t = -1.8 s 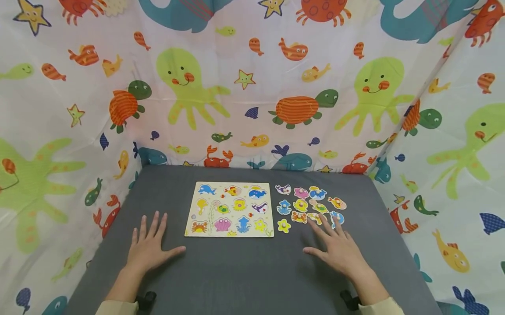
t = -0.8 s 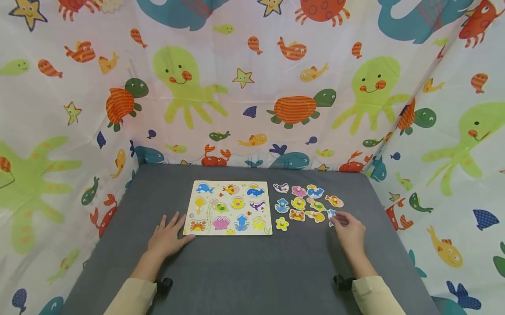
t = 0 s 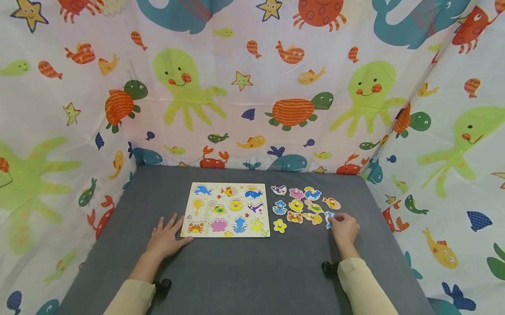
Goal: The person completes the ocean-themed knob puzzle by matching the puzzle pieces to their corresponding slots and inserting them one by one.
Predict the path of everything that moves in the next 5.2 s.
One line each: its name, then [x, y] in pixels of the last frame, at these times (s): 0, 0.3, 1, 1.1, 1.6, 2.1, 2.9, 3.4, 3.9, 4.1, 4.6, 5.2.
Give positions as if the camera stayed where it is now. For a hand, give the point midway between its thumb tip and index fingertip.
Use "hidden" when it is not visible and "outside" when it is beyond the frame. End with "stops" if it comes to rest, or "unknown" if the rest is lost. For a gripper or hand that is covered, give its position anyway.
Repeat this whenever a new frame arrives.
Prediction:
light blue dolphin puzzle piece: [330, 219] [329, 218] [311, 205] [308, 202] [282, 198] [258, 189] [230, 182] [216, 183] [206, 184] [201, 185] [199, 188] [199, 189]
right hand: [333, 216] [333, 214] [316, 203] [311, 201] [286, 195] [263, 188] [234, 181] [220, 182] [211, 183] [207, 182] [205, 185] [203, 187]

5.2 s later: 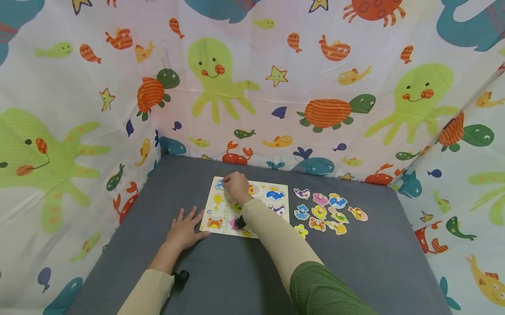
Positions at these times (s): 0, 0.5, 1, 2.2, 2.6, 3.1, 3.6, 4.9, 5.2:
right hand: [225, 182] [225, 182] [224, 184] [249, 177] [264, 179] [289, 184] [311, 185] [360, 205] [361, 209]

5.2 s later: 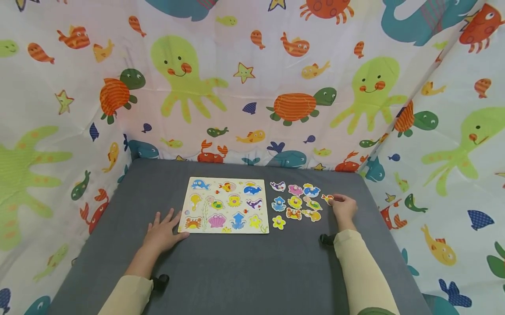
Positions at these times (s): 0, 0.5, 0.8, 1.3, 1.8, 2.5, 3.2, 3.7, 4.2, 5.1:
orange and yellow fish puzzle piece: [329, 199] [328, 200] [329, 199] [321, 193] [306, 190] [278, 186] [257, 180] [240, 179] [230, 182] [226, 186]
right hand: [333, 197] [331, 197] [332, 196] [323, 190] [306, 187] [281, 183] [260, 176] [243, 177] [232, 180] [227, 185]

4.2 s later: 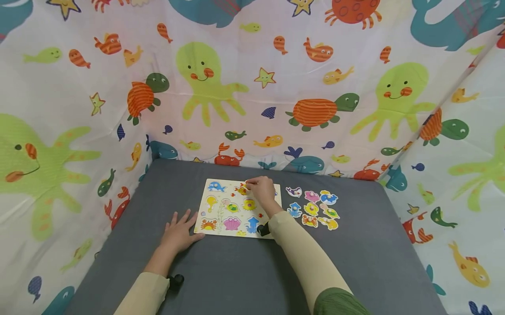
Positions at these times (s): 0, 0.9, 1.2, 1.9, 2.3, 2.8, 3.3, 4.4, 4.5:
right hand: [248, 183] [242, 188] [242, 188] [252, 182] [265, 180] [280, 179] [300, 181] [330, 194] [330, 194]

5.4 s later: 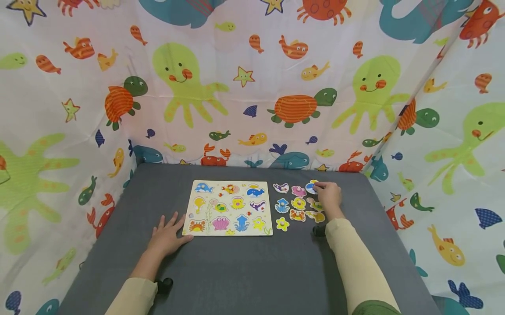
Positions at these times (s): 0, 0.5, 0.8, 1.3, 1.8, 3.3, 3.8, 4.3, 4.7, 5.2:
dark blue whale puzzle piece: [312, 187] [303, 185] [293, 182] [275, 183] [262, 184] [251, 191] stops
right hand: [316, 184] [306, 182] [296, 180] [278, 180] [265, 182] [255, 188] [256, 184] [264, 179] [279, 181] [297, 188]

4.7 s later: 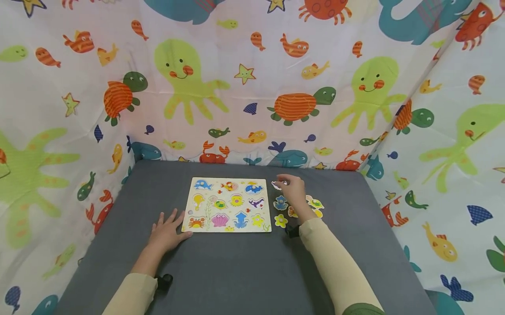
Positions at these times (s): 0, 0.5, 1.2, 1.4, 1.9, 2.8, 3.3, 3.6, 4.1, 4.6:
yellow seahorse puzzle piece: [317, 213] [317, 213] [317, 213] [310, 211] [309, 211] [309, 207] [293, 199] [279, 197] [260, 193] [243, 193]
right hand: [278, 179] [296, 186] [313, 203] [312, 208] [314, 209] [312, 202] [293, 194] [279, 191] [260, 187] [243, 186]

